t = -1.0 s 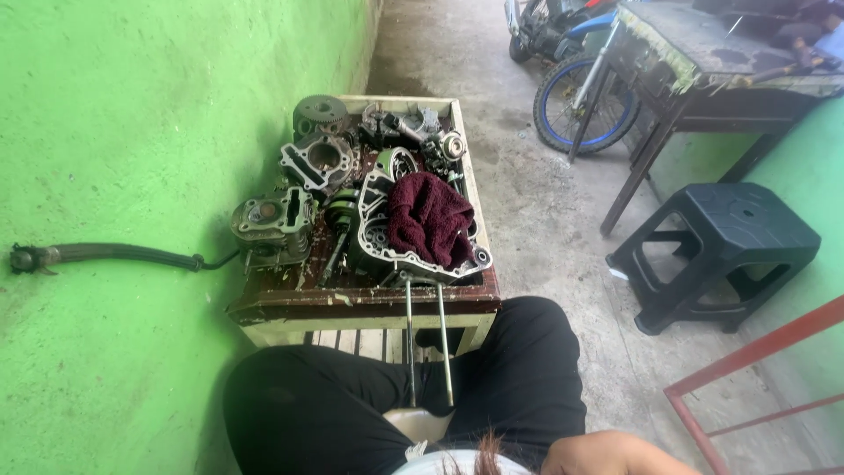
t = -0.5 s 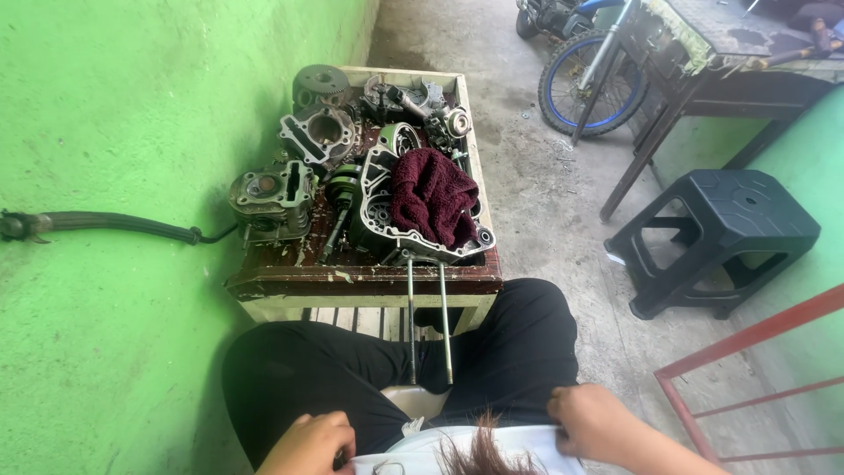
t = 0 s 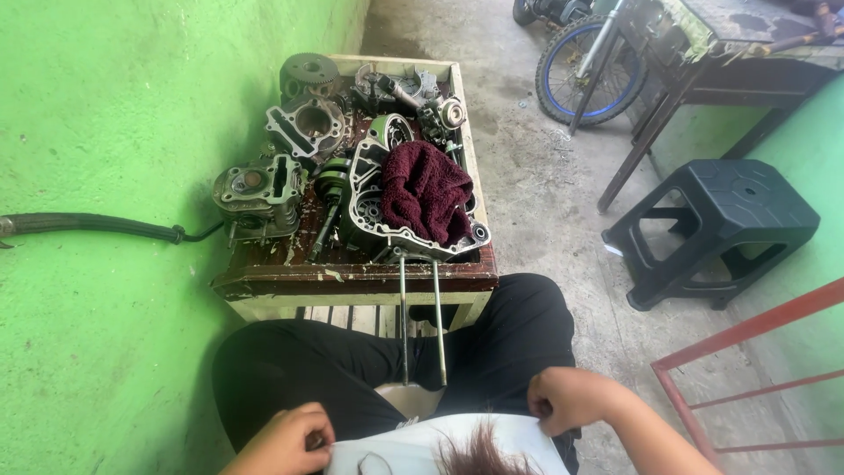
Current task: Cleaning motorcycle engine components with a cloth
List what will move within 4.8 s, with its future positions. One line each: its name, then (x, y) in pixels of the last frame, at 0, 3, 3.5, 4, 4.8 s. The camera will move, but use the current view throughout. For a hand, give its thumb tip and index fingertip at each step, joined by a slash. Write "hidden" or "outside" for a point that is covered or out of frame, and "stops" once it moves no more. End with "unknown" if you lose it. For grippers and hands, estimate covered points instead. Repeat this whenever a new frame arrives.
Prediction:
maroon knitted cloth: (426, 191) (417, 185) (418, 187) (416, 189) (495, 184)
right hand: (552, 428)/(544, 424) (409, 227)/(414, 203) (409, 227)/(414, 204) (409, 228)/(416, 206) (512, 173)/(520, 159)

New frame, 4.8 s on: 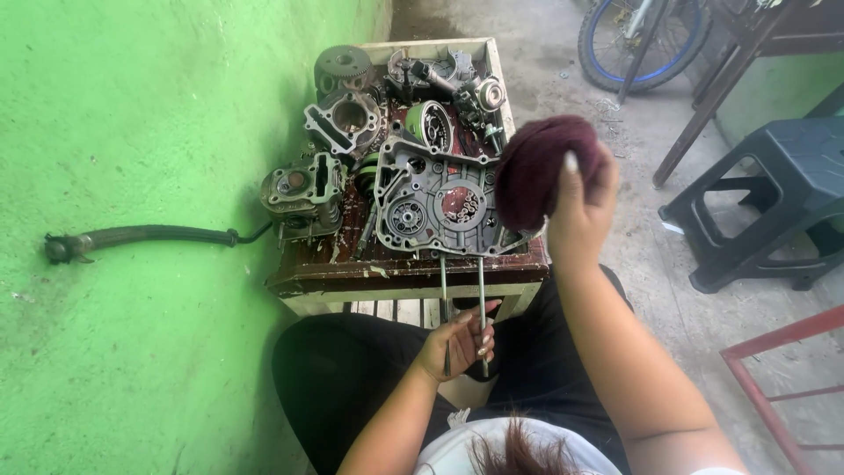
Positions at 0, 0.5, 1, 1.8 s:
maroon knitted cloth: (543, 169) (434, 175) (440, 212) (457, 228)
left hand: (466, 316)/(496, 301) (458, 314)/(493, 310) (460, 315)/(488, 315) (458, 317)/(483, 317)
right hand: (564, 156)/(572, 141) (427, 215)/(422, 196) (448, 196)/(441, 169) (476, 208)/(478, 195)

